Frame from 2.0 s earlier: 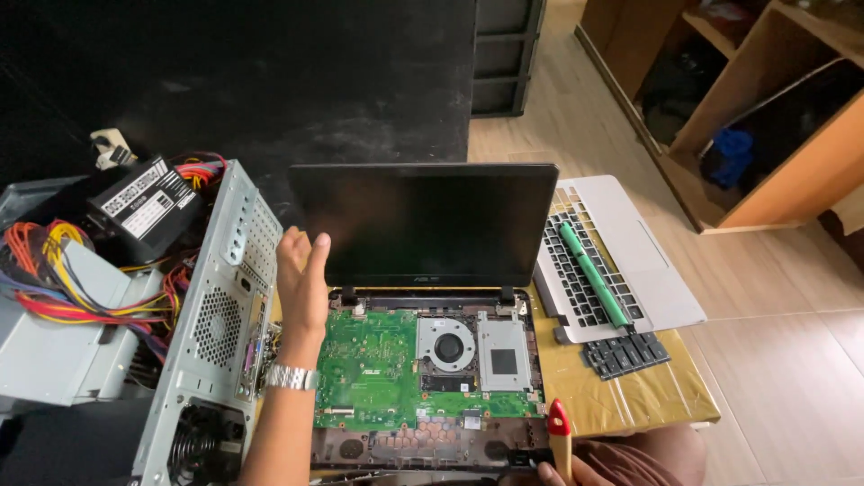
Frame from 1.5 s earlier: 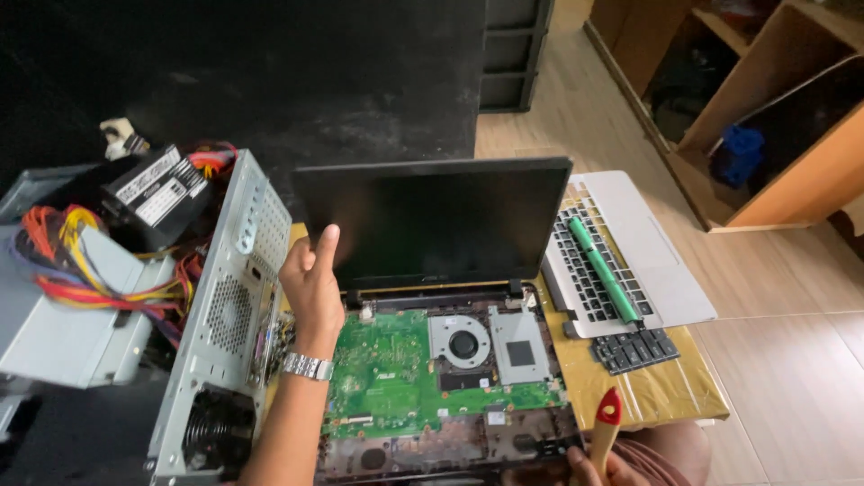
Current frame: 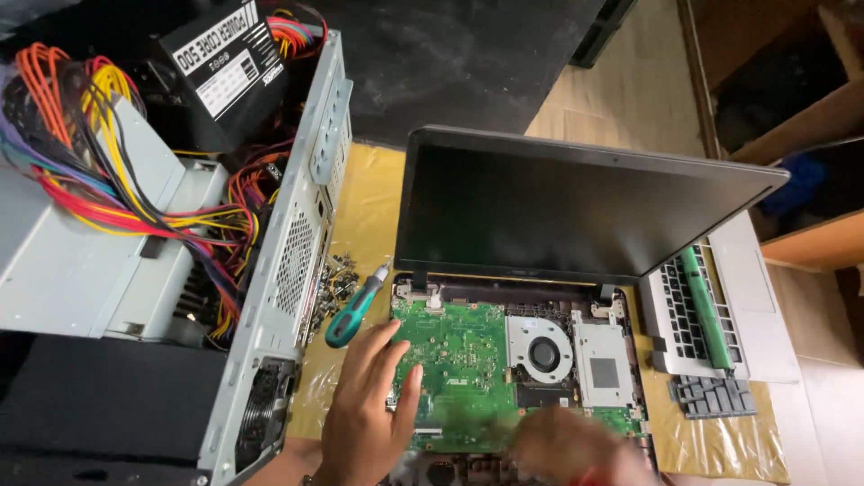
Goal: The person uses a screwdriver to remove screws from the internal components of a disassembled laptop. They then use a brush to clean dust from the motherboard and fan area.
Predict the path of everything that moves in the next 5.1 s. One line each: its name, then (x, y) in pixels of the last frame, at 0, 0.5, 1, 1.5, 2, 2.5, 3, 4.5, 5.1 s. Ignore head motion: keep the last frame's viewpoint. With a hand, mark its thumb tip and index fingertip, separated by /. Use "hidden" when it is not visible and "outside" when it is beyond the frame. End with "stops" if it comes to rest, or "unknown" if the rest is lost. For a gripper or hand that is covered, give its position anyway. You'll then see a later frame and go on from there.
wooden paintbrush with red-tipped handle: (574, 466) (527, 352) (435, 379) (449, 448) (486, 327) (583, 305) (491, 310) (648, 375) (572, 340)
left hand: (417, 367)/(409, 342) (379, 373)/(392, 333) (355, 365)/(373, 329) (355, 360)/(375, 329) (421, 372)/(414, 339) stops
right hand: (529, 462)/(506, 430) (515, 383)/(490, 374) (436, 385)/(410, 371) (458, 455)/(437, 445) (471, 332)/(454, 332) (562, 307)/(566, 293) (491, 307)/(467, 298) (618, 392)/(625, 388) (570, 352)/(542, 352)

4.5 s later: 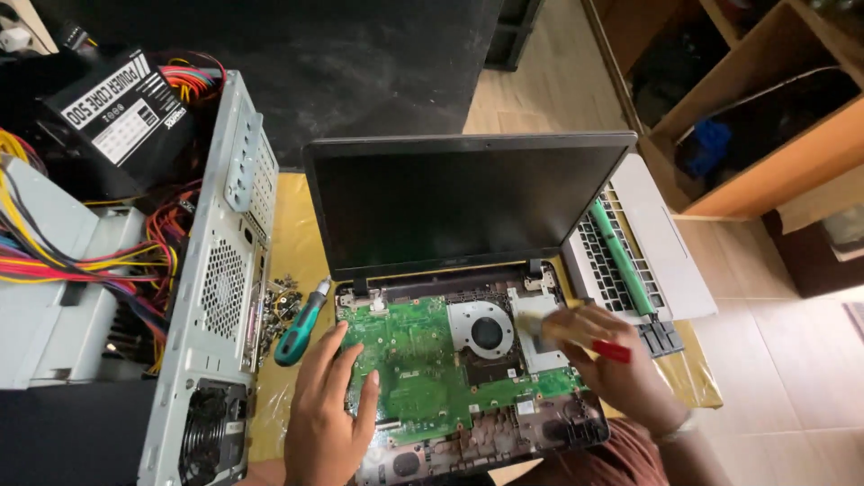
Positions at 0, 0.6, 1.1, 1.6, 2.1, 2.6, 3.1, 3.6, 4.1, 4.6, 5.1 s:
wooden paintbrush with red-tipped handle: (574, 337) (504, 320) (514, 413) (607, 342) (606, 340) (600, 334) (547, 446) (544, 450) (613, 427) outside (400, 475)
left hand: (372, 374)/(362, 346) (374, 374)/(364, 346) (373, 376)/(364, 347) (373, 378)/(362, 347) (373, 378)/(363, 349) (372, 376)/(363, 349) (374, 374)/(366, 346) (378, 374)/(368, 346) (373, 377)/(364, 350) (370, 376)/(360, 351) (335, 374)/(345, 345)
right hand: (551, 358)/(558, 354) (503, 330)/(480, 336) (499, 389)/(480, 395) (588, 351)/(585, 329) (591, 354)/(585, 352) (588, 349)/(580, 342) (545, 445)/(533, 425) (535, 464)/(516, 438) (596, 405)/(570, 393) outside outside/(353, 481)

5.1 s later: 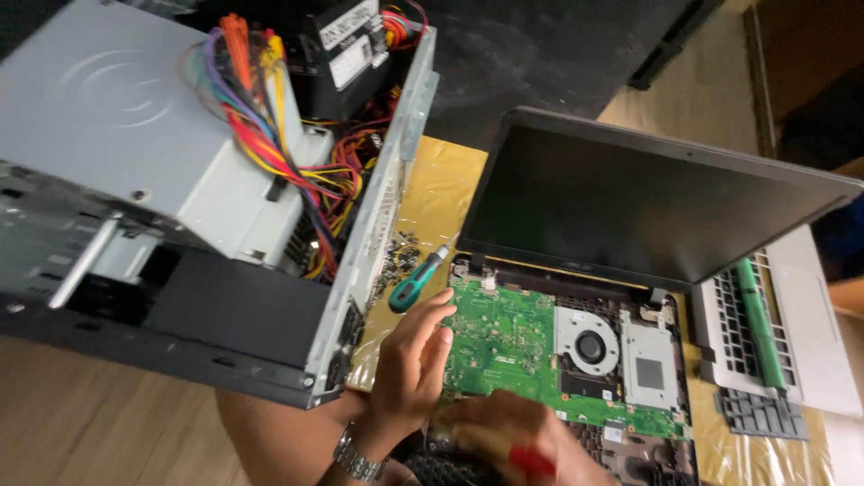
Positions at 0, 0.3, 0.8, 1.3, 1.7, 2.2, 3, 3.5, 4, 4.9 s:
wooden paintbrush with red-tipped handle: (493, 444) (476, 432) (481, 366) (563, 329) (631, 413) (688, 443) (790, 402) (756, 358) (777, 382) (777, 382)
teal-handled screwdriver: (419, 279) (419, 279) (419, 279) (419, 279) (419, 279) (419, 279) (419, 279) (419, 279) (434, 271) (425, 333)
left hand: (449, 330)/(458, 307) (434, 326)/(453, 306) (430, 322)/(451, 303) (443, 327)/(455, 306) (453, 326)/(457, 307) (472, 333)/(465, 310) (472, 332)/(464, 310) (446, 335)/(454, 323) (438, 308)/(418, 281) (429, 372)/(413, 358)
right hand: (460, 448)/(445, 433) (471, 430)/(434, 420) (471, 370)/(457, 366) (542, 356)/(528, 338) (651, 426)/(559, 381) (635, 442)/(605, 407) (760, 433)/(770, 405) (742, 374)/(754, 367) (748, 426)/(762, 414) (774, 432)/(783, 424)

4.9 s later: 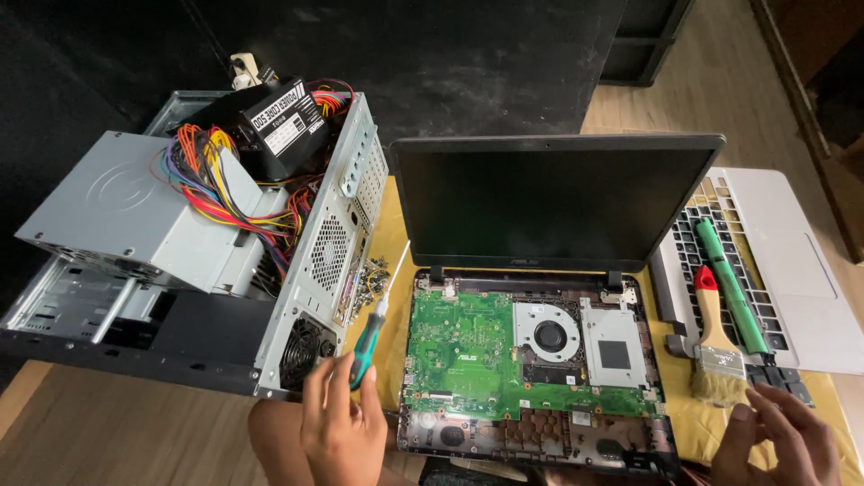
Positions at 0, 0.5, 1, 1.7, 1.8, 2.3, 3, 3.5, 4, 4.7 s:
teal-handled screwdriver: (370, 337) (484, 385) (634, 236) (704, 244) (700, 241) (706, 241) (724, 276) (665, 334) (667, 345) (667, 356)
left hand: (369, 369)/(353, 357) (443, 417)/(446, 391) (588, 276)/(591, 240) (498, 201)/(494, 212) (457, 167)/(414, 152) (430, 145)/(414, 157) (434, 142)/(416, 149) (425, 162)/(398, 152) (559, 292)/(547, 292) (603, 385)/(604, 380)
right hand: (744, 400)/(752, 391) (587, 468)/(607, 411) (631, 272)/(666, 203) (691, 261)/(741, 221) (685, 260)/(733, 213) (686, 254)/(744, 205) (711, 287)/(763, 235) (652, 351)/(699, 309) (644, 359)/(694, 329) (646, 364)/(710, 334)

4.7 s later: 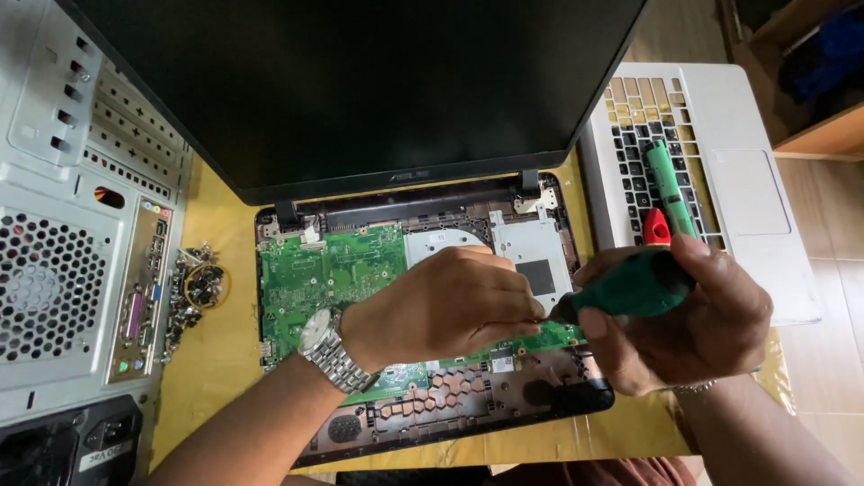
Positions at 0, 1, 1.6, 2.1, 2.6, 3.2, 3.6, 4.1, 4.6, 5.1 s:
teal-handled screwdriver: (624, 289) (615, 310) (609, 299) (621, 296) (622, 301) (619, 277) (617, 268) (611, 268) (611, 284) (624, 291)
left hand: (539, 339)/(538, 329) (541, 335)/(539, 332) (533, 328)/(539, 331) (539, 324)/(543, 323) (528, 320)/(550, 314) (529, 328)/(538, 324) (532, 324)/(538, 318) (539, 327)/(529, 328) (535, 329)/(528, 328) (529, 331)/(532, 320)
right hand: (595, 303)/(695, 250) (573, 343)/(659, 260) (616, 332)/(666, 268) (647, 319)/(683, 254) (673, 282)/(694, 239) (668, 294)/(682, 229) (661, 301)/(674, 220) (633, 299)/(668, 229) (597, 305)/(657, 233) (656, 315)/(672, 239)

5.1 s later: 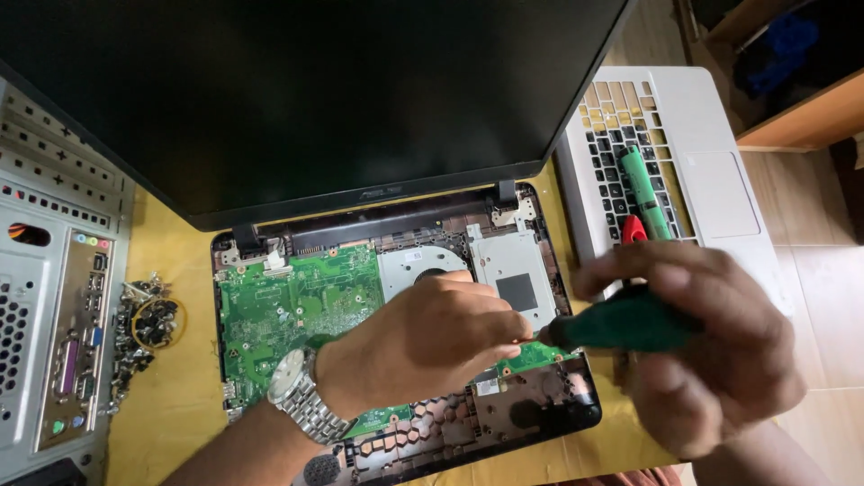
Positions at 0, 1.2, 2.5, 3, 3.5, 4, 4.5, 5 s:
teal-handled screwdriver: (617, 324) (619, 311) (626, 299) (619, 326) (625, 299) (624, 328) (633, 335) (646, 326)
left hand: (516, 356)/(519, 345) (489, 344)/(466, 358) (502, 340)/(475, 353) (506, 359)/(488, 352) (504, 324)/(491, 348) (500, 360)/(486, 368) (503, 354)/(499, 364) (502, 353)/(481, 369)
right hand: (652, 350)/(666, 269) (679, 314)/(683, 267) (694, 330)/(700, 222) (608, 340)/(675, 273) (665, 285)/(647, 213) (646, 365)/(644, 270) (614, 362)/(662, 272) (630, 345)/(685, 272)

